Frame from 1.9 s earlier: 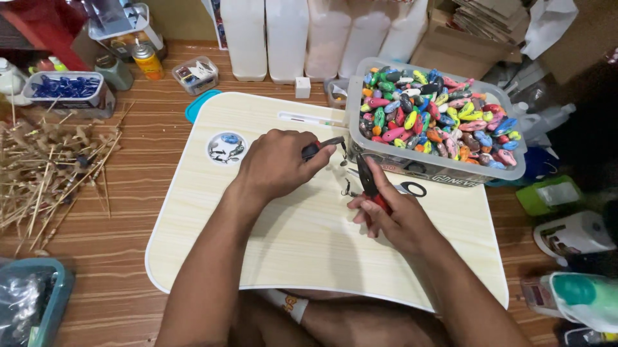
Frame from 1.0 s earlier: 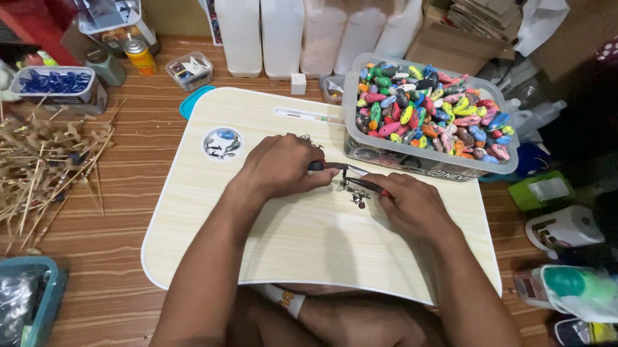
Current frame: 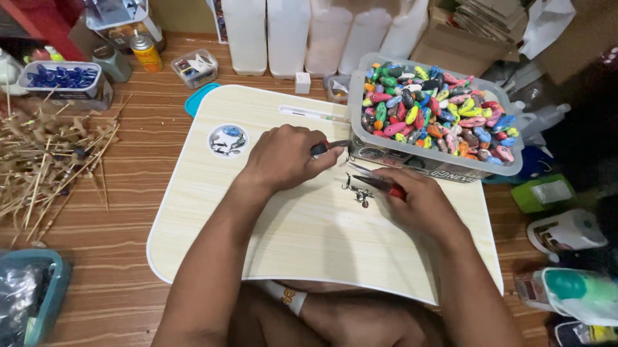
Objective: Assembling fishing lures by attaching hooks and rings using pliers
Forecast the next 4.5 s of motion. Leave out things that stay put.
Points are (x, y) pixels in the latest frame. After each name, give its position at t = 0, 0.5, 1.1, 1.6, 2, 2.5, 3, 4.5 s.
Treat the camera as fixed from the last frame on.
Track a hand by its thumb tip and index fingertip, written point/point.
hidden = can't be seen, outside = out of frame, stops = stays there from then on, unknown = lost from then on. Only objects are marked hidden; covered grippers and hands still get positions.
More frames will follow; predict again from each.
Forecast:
red-handled long-nose pliers: (386, 187) (386, 178) (374, 188) (372, 188) (373, 188) (372, 185) (367, 191) (366, 190)
black hook with ring and spinner blade: (348, 154) (345, 144) (351, 145) (354, 146) (355, 147) (354, 147) (353, 143) (352, 140)
left hand: (335, 154)/(320, 151) (333, 144)/(317, 146) (338, 144)/(322, 147) (342, 149)/(328, 149) (343, 150)/(327, 150) (344, 150)/(323, 155) (342, 144)/(323, 152) (341, 136)/(322, 149)
right hand: (390, 202)/(376, 174) (377, 192)/(372, 152) (378, 201)/(370, 154) (376, 198)/(367, 153) (378, 193)/(367, 153) (366, 203)/(361, 154) (365, 200)/(365, 156) (365, 199)/(371, 151)

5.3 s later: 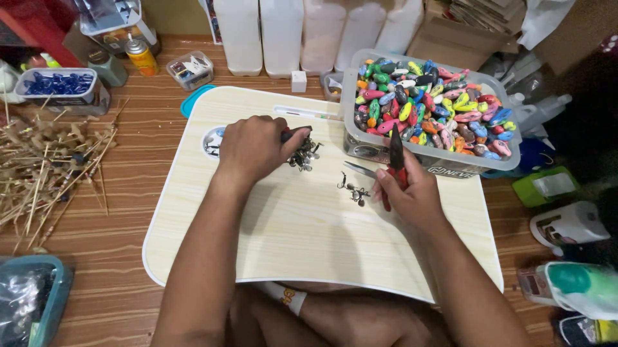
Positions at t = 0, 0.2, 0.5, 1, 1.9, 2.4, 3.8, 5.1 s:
red-handled long-nose pliers: (397, 166) (400, 164) (402, 161) (400, 165) (394, 172) (388, 177) (407, 167) (398, 173)
small pliers with dark blue and red grips: (292, 134) (290, 140) (331, 159) (348, 176) (347, 161) stops
left hand: (303, 134)/(278, 140) (293, 148)/(271, 148) (337, 170)/(331, 165) (346, 187)/(336, 182) (359, 171)/(354, 173) (368, 166)/(363, 172) (366, 166)/(364, 164) (367, 171)/(362, 163)
right hand: (380, 173)/(384, 140) (383, 167)/(386, 140) (384, 170)/(388, 144) (384, 170)/(387, 154) (376, 178)/(379, 162) (365, 190)/(370, 178) (376, 178)/(381, 166) (370, 181)/(375, 174)

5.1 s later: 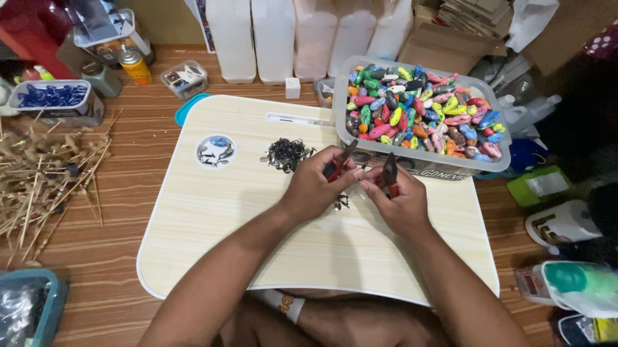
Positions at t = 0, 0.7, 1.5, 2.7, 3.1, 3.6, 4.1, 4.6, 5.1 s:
red-handled long-nose pliers: (390, 176) (397, 180) (401, 180) (366, 184) (354, 192) (354, 186) (361, 191) (352, 195) (358, 196)
small pliers with dark blue and red grips: (339, 163) (341, 166) (344, 172) (302, 147) (307, 152) (313, 157) (319, 155) (307, 147) (305, 149)
black hook with ring and spinner blade: (362, 173) (365, 172) (370, 170) (327, 148) (332, 155) (339, 153) (345, 151) (335, 146) (330, 150)
left hand: (359, 176)/(354, 168) (353, 171)/(350, 165) (354, 177)/(345, 179) (313, 146)/(297, 157) (318, 152)/(302, 162) (328, 156)/(311, 166) (337, 153)/(317, 162) (324, 146)/(304, 150) (321, 148)/(300, 155)
right hand: (363, 185)/(368, 178) (373, 180)/(376, 181) (376, 182)/(379, 187) (363, 193)/(358, 156) (355, 204)/(346, 164) (354, 195)/(349, 159) (362, 192)/(359, 154) (348, 212)/(348, 159) (356, 203)/(353, 158)

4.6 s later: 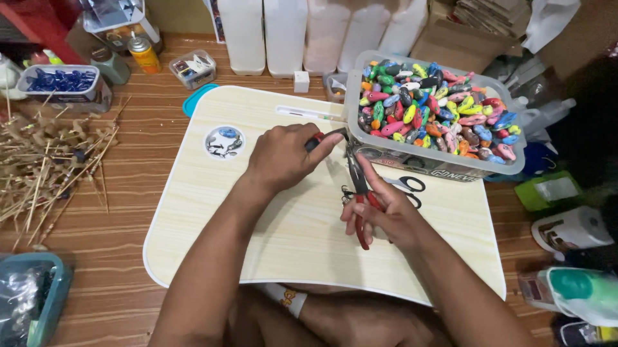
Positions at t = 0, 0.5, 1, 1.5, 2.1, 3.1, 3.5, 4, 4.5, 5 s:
red-handled long-nose pliers: (361, 191) (367, 192) (367, 191) (368, 193) (373, 192) (410, 165) (404, 170) (396, 178) (412, 171) (416, 171)
small pliers with dark blue and red grips: (319, 140) (315, 142) (321, 146) (323, 148) (313, 141) (340, 182) (341, 180) (344, 167) stops
left hand: (336, 139)/(315, 144) (332, 142)/(310, 148) (338, 148)/(315, 149) (340, 150)/(316, 152) (332, 141)/(311, 147) (337, 192)/(336, 190) (337, 188)/(335, 186) (358, 177)/(357, 175) (363, 194)/(362, 175) (358, 185)/(360, 172)
right hand: (357, 207)/(359, 154) (365, 198)/(364, 153) (369, 198)/(362, 155) (359, 205)/(356, 156) (369, 215)/(361, 158) (393, 168)/(392, 148) (381, 173)/(382, 160) (367, 192)/(374, 175) (376, 181)/(377, 173) (378, 180)/(380, 172)

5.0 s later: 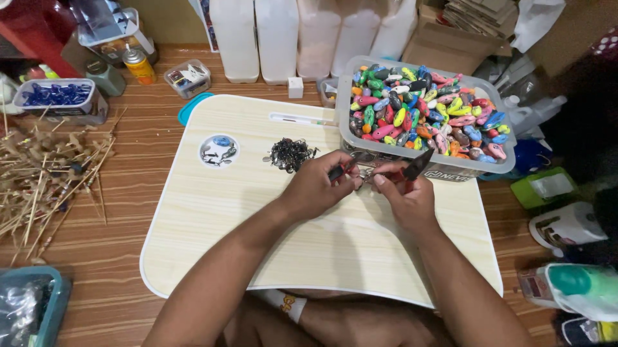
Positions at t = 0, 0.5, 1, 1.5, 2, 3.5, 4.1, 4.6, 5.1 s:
red-handled long-nose pliers: (411, 172) (413, 169) (399, 170) (400, 169) (407, 167) (405, 188) (403, 185) (397, 184) (391, 184)
small pliers with dark blue and red grips: (341, 171) (340, 164) (339, 164) (339, 164) (346, 174) (341, 171) (340, 173) (336, 159) (333, 158)
black hook with ring and spinner blade: (366, 180) (366, 179) (362, 181) (360, 183) (368, 181) (369, 172) (369, 173) (356, 176) (353, 174)
left hand: (354, 187)/(356, 174) (355, 173)/(356, 165) (356, 174)/(356, 165) (356, 174)/(356, 164) (351, 187)/(353, 173) (354, 177)/(354, 175) (352, 178)/(346, 181) (351, 165)/(351, 167) (350, 164)/(347, 163)
right hand: (375, 181)/(376, 173) (380, 180)/(377, 175) (374, 185)/(368, 179) (370, 185)/(366, 176) (378, 178)/(372, 173) (373, 179)/(378, 178) (374, 182)/(379, 184) (360, 187)/(365, 187) (358, 187)/(360, 182)

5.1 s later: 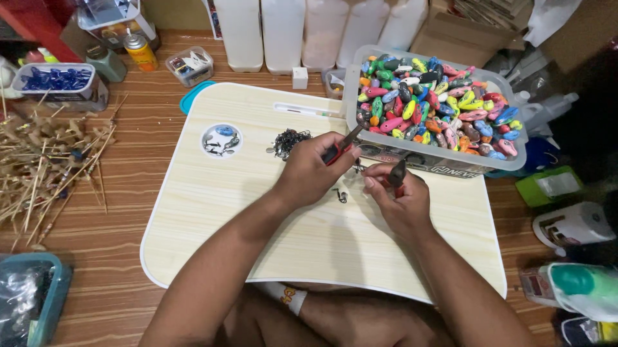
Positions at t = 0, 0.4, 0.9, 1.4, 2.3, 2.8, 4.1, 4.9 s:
red-handled long-nose pliers: (397, 177) (403, 168) (400, 165) (399, 164) (401, 170) (405, 178) (395, 163) (361, 181)
small pliers with dark blue and red grips: (339, 148) (308, 125) (346, 193) (346, 187) (354, 170) (343, 155) (331, 148) (321, 145)
black hook with ring and spinner blade: (341, 196) (341, 196) hidden hidden hidden (368, 171) (355, 150) (348, 142)
left hand: (356, 155)/(353, 154) (311, 135)/(306, 123) (340, 203)/(341, 198) (339, 197)/(340, 190) (367, 179)/(373, 166) (361, 166)/(360, 154) (342, 152)/(325, 155) (335, 147)/(317, 154)
right hand: (363, 179)/(366, 174) (372, 172)/(376, 165) (372, 173)/(376, 164) (372, 170)/(374, 163) (373, 186)/(377, 174) (376, 176)/(379, 176) (374, 176)/(380, 159) (359, 196)/(357, 152)

